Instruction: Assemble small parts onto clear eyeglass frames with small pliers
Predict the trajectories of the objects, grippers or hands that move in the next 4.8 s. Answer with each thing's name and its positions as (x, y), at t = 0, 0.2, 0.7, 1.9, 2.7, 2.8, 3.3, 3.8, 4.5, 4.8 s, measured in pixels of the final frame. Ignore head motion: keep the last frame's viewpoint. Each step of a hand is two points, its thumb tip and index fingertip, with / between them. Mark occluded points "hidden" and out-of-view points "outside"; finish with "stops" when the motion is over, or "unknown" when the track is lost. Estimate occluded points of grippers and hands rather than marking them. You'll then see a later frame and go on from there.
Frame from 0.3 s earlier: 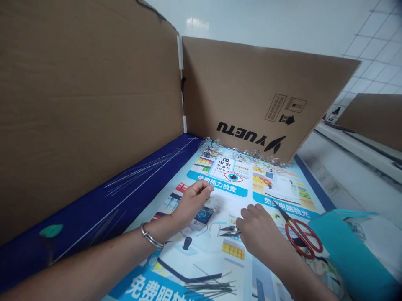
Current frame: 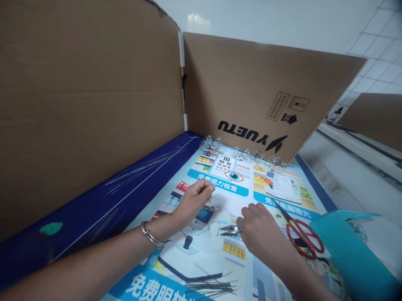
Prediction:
small pliers with yellow-black handles: (234, 229) (227, 229) (221, 229) (237, 209) (238, 209) (238, 209) (241, 207) (236, 213) (240, 212) (237, 217)
clear plastic frame piece: (205, 212) (205, 212) (208, 209) (216, 215) (215, 214) (214, 214) (214, 212) (209, 212) (209, 212) (214, 212)
thin curved metal wire: (214, 223) (214, 223) (214, 223) (221, 208) hidden hidden hidden hidden hidden hidden
left hand: (213, 187)/(213, 193) (213, 186)/(212, 193) (213, 186)/(213, 193) (224, 202)/(221, 209) (224, 203)/(224, 208) (223, 202)/(222, 207) (223, 197)/(220, 203) (219, 193)/(216, 198) (217, 193)/(218, 195) (221, 199)/(227, 199)
right hand: (244, 226)/(243, 230) (238, 225)/(237, 228) (234, 225)/(232, 228) (246, 207)/(243, 206) (248, 207)/(246, 206) (249, 207)/(245, 205) (245, 210)/(245, 212) (245, 212)/(243, 215) (243, 215)/(245, 218) (233, 222)/(243, 231)

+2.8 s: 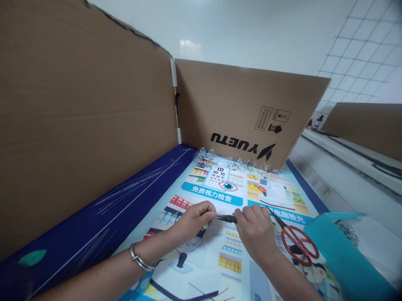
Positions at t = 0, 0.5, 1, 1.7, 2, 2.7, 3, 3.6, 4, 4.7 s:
small pliers with yellow-black handles: (231, 219) (234, 217) (229, 223) (233, 222) (229, 227) (233, 220) (234, 219) (228, 220) stops
clear plastic frame piece: (206, 226) (206, 224) (201, 225) (200, 224) (206, 224) (207, 226) (206, 224) (202, 221) (199, 230) (196, 239)
left hand: (215, 213)/(214, 219) (214, 208)/(211, 215) (210, 204)/(208, 210) (208, 204)/(209, 207) (212, 210)/(218, 210) (214, 213)/(216, 220) (212, 209)/(214, 213) (208, 203)/(209, 207) (210, 206)/(209, 205) (208, 206)/(210, 206)
right hand: (240, 216)/(237, 215) (237, 219)/(238, 221) (238, 222)/(236, 225) (236, 225)/(238, 228) (226, 233)/(236, 241) (236, 225)/(241, 228) (236, 222)/(241, 227) (229, 223)/(227, 221) (228, 222)/(228, 222) (226, 224)/(225, 225)

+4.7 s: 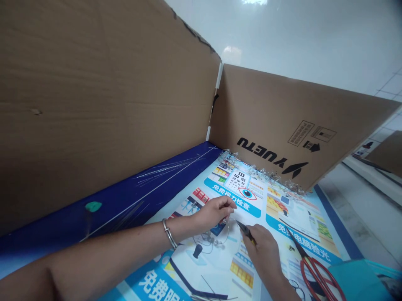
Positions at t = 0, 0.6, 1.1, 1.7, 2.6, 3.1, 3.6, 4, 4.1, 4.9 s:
clear plastic frame piece: (219, 238) (217, 239) (229, 240) (233, 240) (241, 237) (244, 239) (241, 237) (239, 239) (239, 239) (237, 232)
left hand: (235, 210)/(236, 210) (236, 213)/(237, 213) (240, 218)/(240, 221) (241, 215)/(239, 220) (246, 218)/(239, 224) (247, 220)/(242, 226) (247, 223)/(242, 226) (247, 225)/(242, 230) (247, 225)/(242, 231) (245, 217)/(244, 223)
right hand: (247, 233)/(245, 233) (244, 236)/(243, 236) (248, 230)/(249, 238) (254, 233)/(251, 231) (255, 236)/(253, 235) (257, 236)/(257, 239) (256, 240)/(258, 246) (253, 243)/(253, 249) (251, 243)/(252, 250) (247, 239)/(253, 251)

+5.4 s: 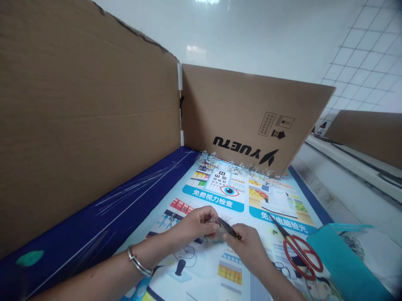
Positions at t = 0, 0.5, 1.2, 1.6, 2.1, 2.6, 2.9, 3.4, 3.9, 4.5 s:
clear plastic frame piece: (215, 237) (212, 237) (209, 246) (208, 244) (208, 246) (207, 247) (209, 246) (215, 235) stops
left hand: (220, 227)/(218, 224) (218, 221)/(217, 223) (216, 227)/(216, 228) (215, 226)/(215, 227) (215, 227)/(214, 228) (214, 227)/(214, 229) (215, 226)/(214, 228) (214, 218)/(219, 222) (216, 219)/(219, 219) (217, 226)/(220, 224)

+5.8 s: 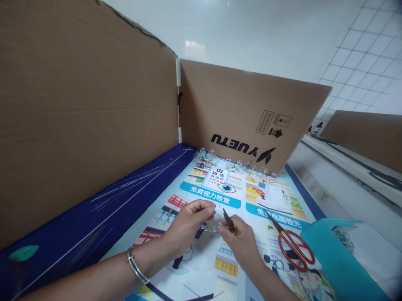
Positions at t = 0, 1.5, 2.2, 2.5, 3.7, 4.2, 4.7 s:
clear plastic frame piece: (213, 227) (217, 232) (218, 238) (218, 238) (202, 234) (203, 233) (204, 231)
left hand: (213, 209)/(214, 211) (217, 213)/(214, 219) (218, 218)/(215, 218) (219, 219)/(219, 217) (213, 214)/(216, 217) stops
right hand: (221, 227)/(223, 230) (223, 227)/(225, 231) (223, 227)/(226, 232) (223, 227)/(225, 233) (230, 231)/(227, 232) stops

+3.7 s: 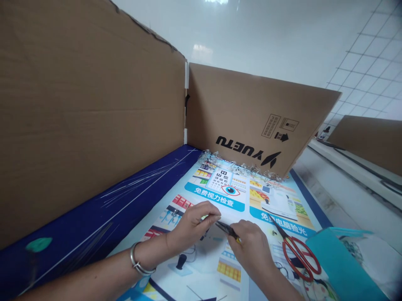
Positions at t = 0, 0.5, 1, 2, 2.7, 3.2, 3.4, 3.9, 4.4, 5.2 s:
clear plastic frame piece: (208, 237) (209, 235) (210, 233) hidden hidden hidden hidden (216, 229) (212, 231) (215, 225)
left hand: (219, 216)/(222, 220) (218, 217)/(221, 221) (217, 215)/(219, 220) (217, 219)/(219, 224) (215, 222)/(219, 228) (217, 222)/(220, 228) (217, 222)/(220, 228) (218, 214)/(219, 219) stops

